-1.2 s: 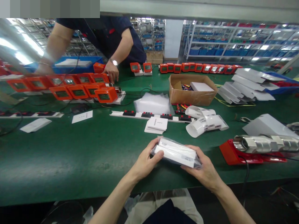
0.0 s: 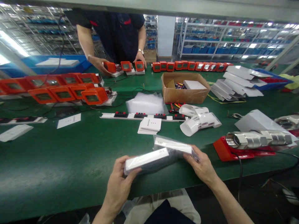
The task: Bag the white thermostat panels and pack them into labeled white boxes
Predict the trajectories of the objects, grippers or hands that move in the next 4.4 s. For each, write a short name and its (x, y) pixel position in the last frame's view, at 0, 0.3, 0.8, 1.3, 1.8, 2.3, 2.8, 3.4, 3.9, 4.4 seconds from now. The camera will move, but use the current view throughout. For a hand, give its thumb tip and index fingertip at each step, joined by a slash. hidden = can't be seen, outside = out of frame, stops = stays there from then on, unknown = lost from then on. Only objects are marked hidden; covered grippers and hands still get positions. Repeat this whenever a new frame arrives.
bagged white thermostat panel: (147, 161) (148, 163) (163, 160) (172, 158) (173, 158) (173, 158) (175, 163) (171, 161) stops
bagged white thermostat panel: (173, 146) (171, 149) (166, 150) (170, 149) (170, 149) (171, 149) (177, 181) hidden hidden hidden
left hand: (138, 166)/(131, 160) (153, 175)/(141, 174) (155, 167)/(142, 150) (163, 165)/(156, 147) (162, 166)/(156, 148) (162, 166)/(156, 148) (164, 163)/(161, 155) (148, 144)/(143, 146) (181, 128)/(178, 134) (188, 124)/(185, 130)
right hand: (185, 155)/(183, 149) (178, 163)/(180, 156) (174, 172)/(172, 152) (175, 164)/(176, 141) (176, 163)/(178, 142) (176, 163)/(177, 144) (184, 159)/(183, 153) (211, 133)/(209, 127) (224, 114)/(220, 115) (219, 123)/(215, 114)

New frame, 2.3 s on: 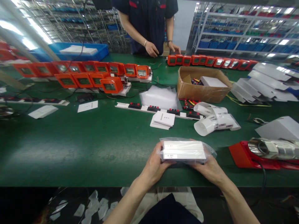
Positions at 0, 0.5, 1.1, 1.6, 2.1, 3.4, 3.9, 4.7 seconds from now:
bagged white thermostat panel: (183, 146) (188, 178) hidden hidden hidden hidden hidden hidden
curled white label sheet: hidden hidden hidden (220, 120) (220, 118) (184, 146) (180, 130) (179, 132)
left hand: (173, 161)/(168, 143) (176, 159)/(173, 150) (164, 137)/(157, 139) (198, 126)/(193, 132) (204, 123)/(200, 129) (195, 129)/(192, 131) (140, 99)/(171, 105) unknown
right hand: (188, 161)/(189, 141) (197, 157)/(194, 151) (233, 135)/(230, 128) (247, 116)/(241, 118) (237, 126)/(233, 116) (198, 137)/(193, 131) (195, 126)/(191, 130) (191, 128)/(188, 131)

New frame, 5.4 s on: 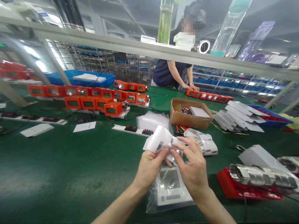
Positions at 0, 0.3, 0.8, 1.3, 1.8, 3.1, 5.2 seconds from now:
curled white label sheet: (163, 141) (163, 141) (166, 137) (164, 145) (160, 147) (159, 143) (180, 152)
small gray label sticker: hidden hidden (153, 173) (139, 177) (139, 178) (143, 179) hidden
small printed label sticker: hidden hidden hidden hidden hidden (139, 164) (138, 146)
left hand: (171, 149)/(172, 164) (172, 149)/(172, 165) (167, 139)/(169, 156) (170, 149)/(171, 145) (170, 150)/(170, 142) (167, 146)/(168, 142) (168, 131)/(164, 127)
right hand: (174, 150)/(173, 145) (174, 150)/(173, 150) (160, 166)/(162, 172) (180, 145)/(181, 143) (176, 150)/(174, 145) (169, 147)/(174, 138) (261, 99)/(260, 95)

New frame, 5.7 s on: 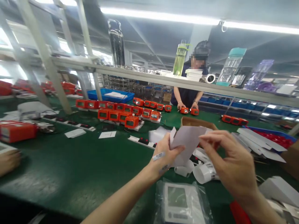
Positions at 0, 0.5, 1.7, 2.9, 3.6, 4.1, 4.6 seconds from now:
bagged white thermostat panel: (182, 203) (182, 203) (182, 203) (185, 207) (182, 212) (186, 214) (185, 189)
bagged white thermostat panel: hidden hidden hidden hidden (184, 194) (188, 198) (187, 212)
white cardboard box: (186, 144) (179, 139) (173, 155) hidden outside (156, 223) (155, 223)
small gray label sticker: (164, 168) hidden (147, 172) hidden (128, 220) (133, 214) (130, 215)
small printed label sticker: (158, 156) (159, 162) (177, 130) hidden (148, 203) (150, 206) (149, 202)
left hand: (183, 147)/(177, 140) (169, 144)/(171, 144) (176, 147)/(170, 139) unknown
right hand: (200, 141)/(198, 139) (166, 159)/(166, 161) (183, 132)/(181, 133) (191, 200)/(197, 197) (185, 221)/(205, 192) outside/(200, 206) (189, 223)/(196, 205)

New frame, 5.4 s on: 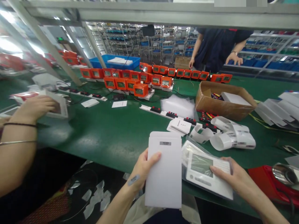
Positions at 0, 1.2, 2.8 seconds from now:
bagged white thermostat panel: (209, 172) (230, 185) (218, 176)
white cardboard box: (164, 170) (172, 213) (179, 185)
small gray label sticker: (134, 180) (124, 210) (131, 204)
small printed label sticker: (165, 143) (170, 208) hidden
left hand: (162, 154)/(162, 151) (161, 213)/(175, 180) (174, 196)/(169, 180)
right hand: (212, 166)/(218, 162) (247, 199)/(256, 193) (249, 190)/(247, 167)

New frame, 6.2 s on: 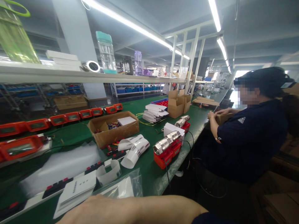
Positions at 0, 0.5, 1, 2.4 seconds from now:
white cardboard box: hidden outside outside (168, 169)

